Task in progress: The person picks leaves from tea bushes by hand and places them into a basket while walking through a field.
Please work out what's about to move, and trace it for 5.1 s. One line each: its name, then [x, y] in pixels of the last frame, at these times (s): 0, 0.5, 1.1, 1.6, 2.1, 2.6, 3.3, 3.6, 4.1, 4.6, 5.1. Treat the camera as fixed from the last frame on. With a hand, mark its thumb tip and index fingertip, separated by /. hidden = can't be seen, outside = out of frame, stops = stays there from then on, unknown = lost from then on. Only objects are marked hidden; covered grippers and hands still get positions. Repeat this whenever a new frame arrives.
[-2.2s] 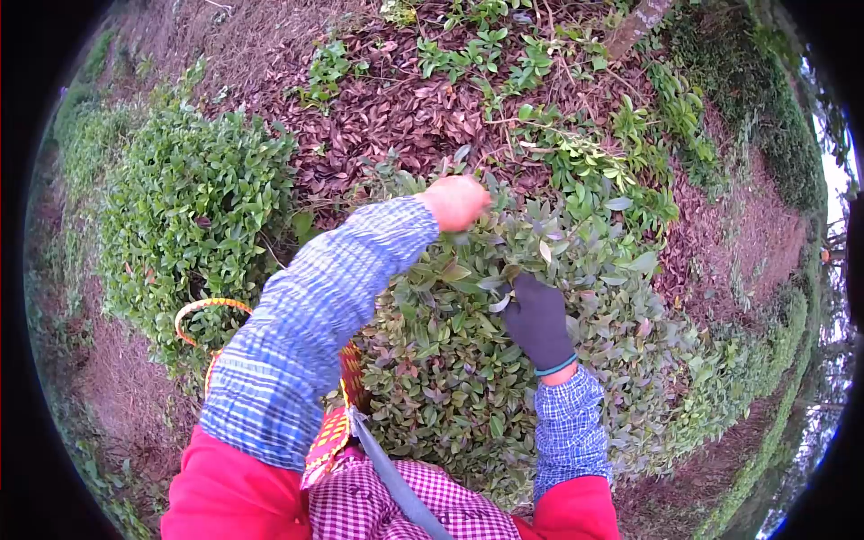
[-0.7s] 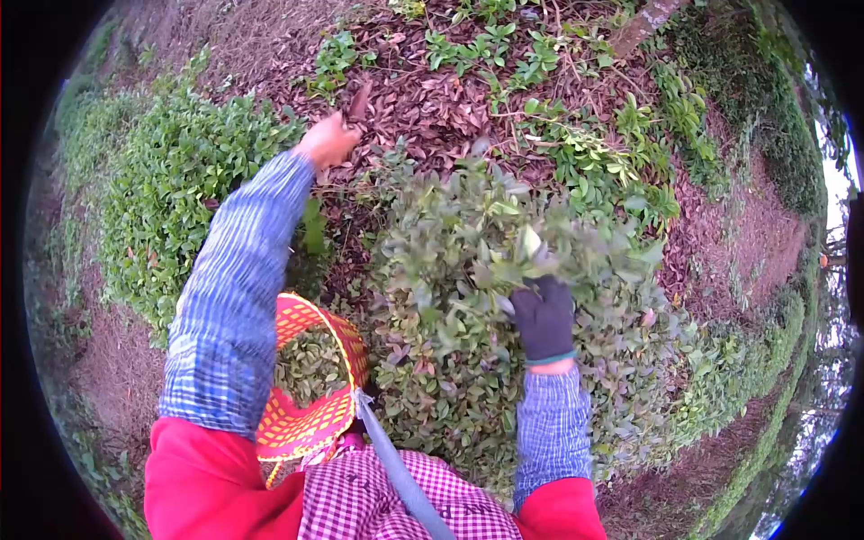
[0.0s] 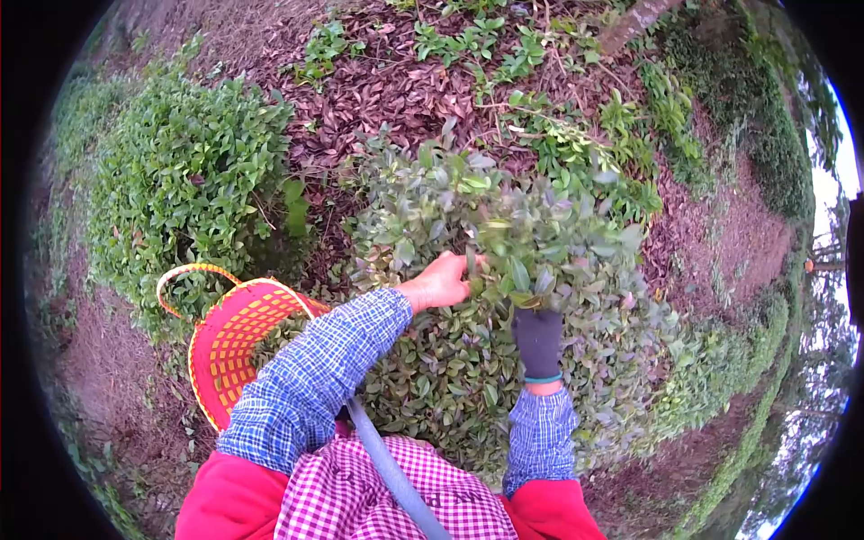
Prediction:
bunch of green tea leaves: [537, 290] [539, 318] [593, 420] [492, 334] [480, 297] [556, 354] [494, 252] [418, 213] [470, 186] [406, 246] [576, 276]
left hand: [464, 286]/[478, 265] [454, 290]/[458, 283] [460, 317]/[459, 311] [458, 329]/[465, 314] [461, 327]/[462, 321] [460, 336]/[466, 317] [455, 337]/[468, 320] [456, 339]/[471, 323] [454, 341]/[470, 327] [453, 338]/[462, 323] [456, 341]/[463, 333]
right hand: [514, 306]/[520, 286] [528, 333]/[530, 315] [517, 385]/[526, 368] [475, 354]/[482, 330] [488, 304]/[478, 269] [533, 380]/[536, 355] [471, 261]/[470, 238] [405, 232]/[414, 222] [445, 213]/[446, 185] [402, 260]/[403, 238] [571, 265]/[584, 243]

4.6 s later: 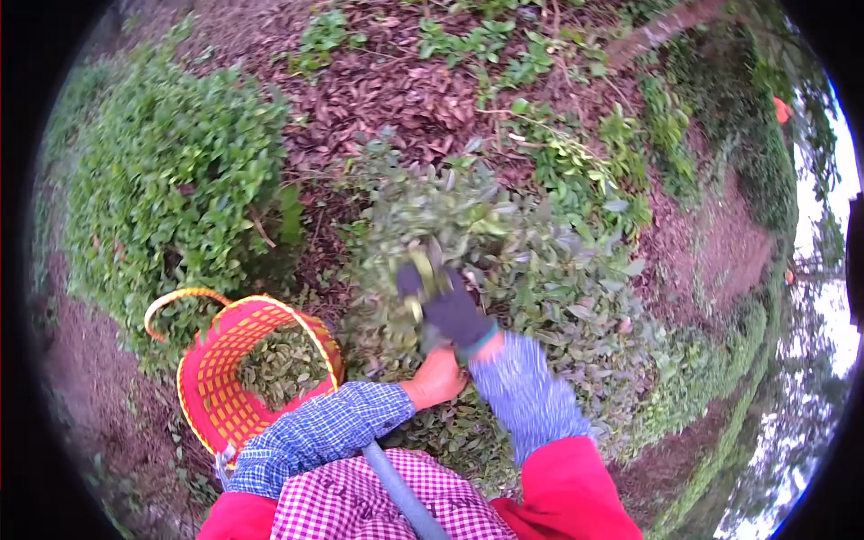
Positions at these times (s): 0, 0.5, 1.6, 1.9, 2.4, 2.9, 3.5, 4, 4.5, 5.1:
bunch of green tea leaves: [424, 277] [588, 308] [588, 345] [607, 349] [637, 354] [613, 273] [668, 297] [609, 282] [618, 237] [609, 215]
left hand: [466, 366]/[476, 352] [468, 368]/[476, 361] [456, 357]/[467, 346] [461, 355]/[472, 344] [456, 356]/[463, 347] [459, 348]/[463, 343] [462, 351]/[467, 343] [458, 355]/[467, 346] stops
right hand: [420, 292]/[421, 268] [585, 299]/[596, 275] [573, 340]/[580, 317] [537, 339]/[530, 288] [611, 344]/[620, 323] [605, 267]/[603, 256] [646, 298]/[648, 285] [592, 282]/[595, 266] [613, 235]/[603, 235] [592, 217]/[589, 208]

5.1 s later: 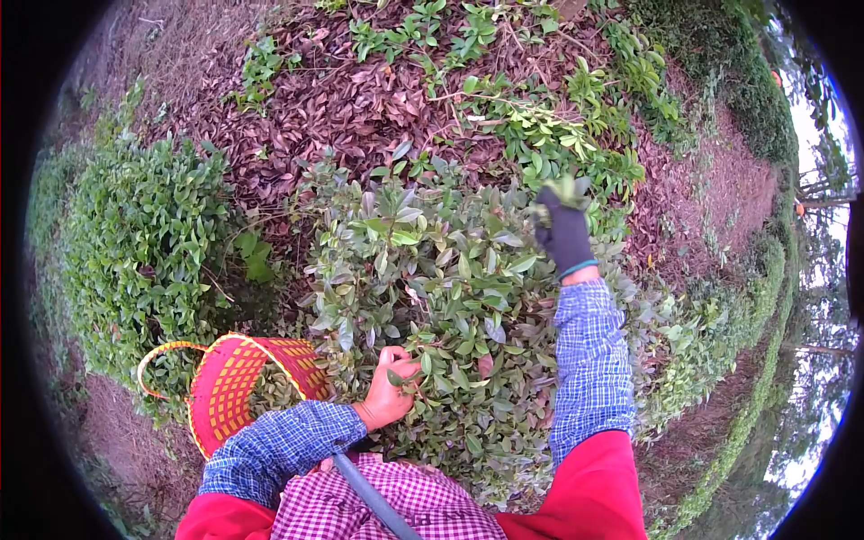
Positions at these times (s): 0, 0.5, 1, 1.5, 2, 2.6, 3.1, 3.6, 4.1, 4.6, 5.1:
red and yellow woven basket: [254, 389] [254, 389] [254, 389] [254, 389] [254, 389] [254, 389] [254, 389] [286, 464] [296, 488] [296, 480] [290, 479]
bunch of green tea leaves: [563, 196] [518, 198] [640, 311] [373, 258] [421, 150] [388, 215] [498, 376] [485, 496] [417, 528] hidden hidden
left hand: [413, 383]/[426, 366] [413, 383]/[426, 367] [407, 389]/[420, 373] [408, 389]/[423, 370] [409, 386]/[422, 370] [407, 386]/[414, 369] [402, 383]/[401, 351] [386, 508]/[395, 502] [399, 529]/[406, 511] [407, 527]/[407, 520] [397, 518]/[395, 516]
right hand: [541, 202]/[538, 191] [507, 224]/[501, 211] [557, 296]/[544, 269] [372, 261]/[366, 244] [402, 164]/[412, 163] [376, 254]/[368, 228] [506, 351]/[473, 373] [465, 508]/[454, 493] [417, 523]/[414, 514] [456, 460]/[472, 442] [483, 507]/[483, 504]

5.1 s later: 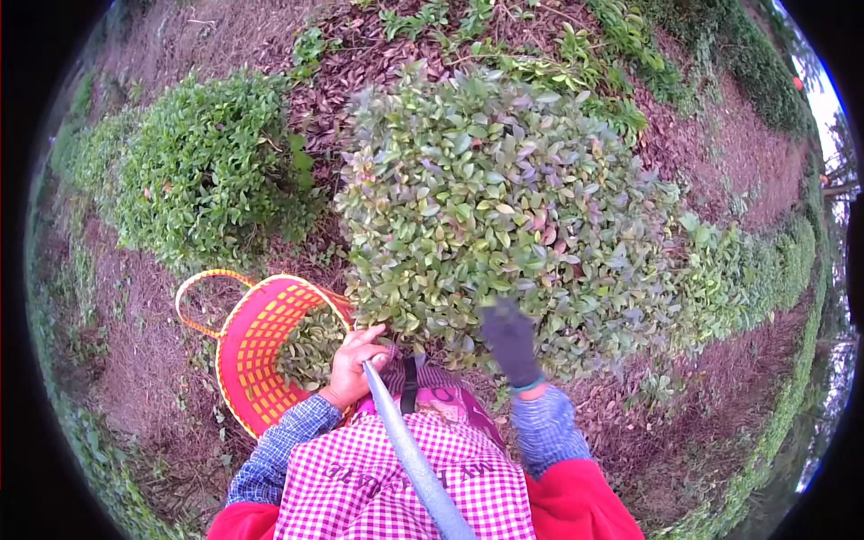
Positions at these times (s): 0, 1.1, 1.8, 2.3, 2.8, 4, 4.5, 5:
red and yellow woven basket: [286, 352] [310, 381] [311, 401] [318, 393] [323, 391] [328, 399] [324, 390] [326, 379]
left hand: [387, 360]/[385, 356] [398, 393]/[387, 397] [414, 419]/[399, 427] [449, 404]/[433, 412] [459, 394]/[443, 404] [459, 400]/[444, 408] [442, 418]/[442, 406] [431, 418]/[418, 421]
right hand: [488, 314]/[487, 311] [483, 304]/[487, 300] [489, 348]/[491, 336] [490, 295]/[499, 287] [498, 286]/[505, 275] [458, 271]/[453, 260] [385, 385]/[367, 367] [466, 279]/[479, 258]

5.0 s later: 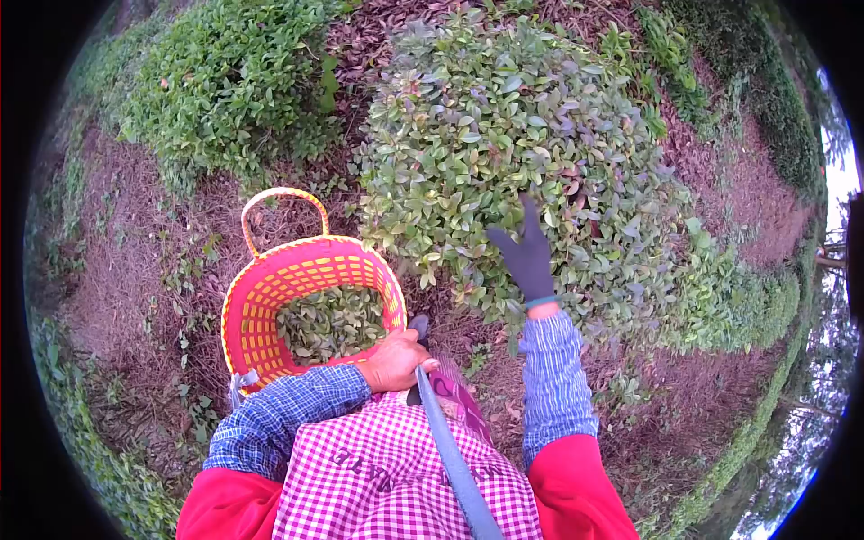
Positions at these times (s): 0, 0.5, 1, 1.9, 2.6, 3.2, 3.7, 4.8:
red and yellow woven basket: [313, 313] [299, 329] [304, 329] [306, 322] [323, 318] [322, 314] [385, 328] [470, 354]
left hand: [436, 367]/[419, 370] [420, 373]/[403, 377] [423, 384]/[410, 380] [420, 376]/[405, 375] [429, 373]/[410, 375] [415, 367]/[411, 355] [450, 331]/[422, 345] [516, 341]/[488, 357]
right hand: [509, 220]/[525, 203] [493, 323]/[496, 309] [420, 327]/[421, 309] [438, 303]/[435, 302] [508, 308]/[509, 301] [405, 341]/[397, 320] [561, 314]/[557, 306] [606, 340]/[604, 343]

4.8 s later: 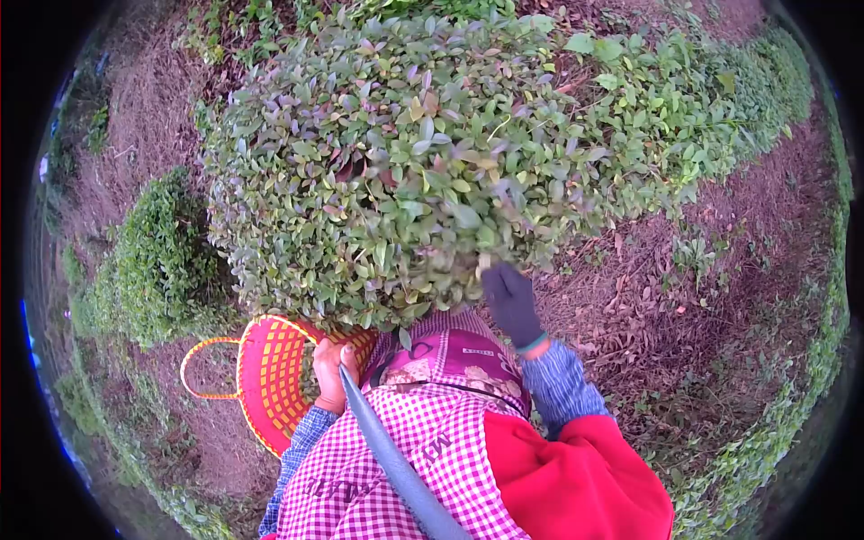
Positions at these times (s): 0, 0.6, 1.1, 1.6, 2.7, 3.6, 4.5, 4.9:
red and yellow woven basket: [297, 378] [300, 384] [306, 392] [299, 400] [279, 365] [277, 368] [288, 378] [286, 393]
small sprig of tea leaves: hidden hidden hidden hidden [500, 283] [498, 250] [465, 247] [297, 354]
left hand: [348, 346]/[344, 367] [356, 347]/[353, 370] [362, 352]/[360, 375] [363, 354]/[361, 376] [348, 324]/[348, 346] [348, 325]/[345, 347] [372, 330]/[366, 351] [398, 352]/[397, 345]
right hand: [487, 278]/[491, 281] [472, 288]/[476, 264] [463, 307]/[462, 312] [434, 258]/[447, 221] [481, 279]/[475, 271] [480, 258]/[478, 248] [443, 252]/[434, 248] [328, 372]/[296, 364]

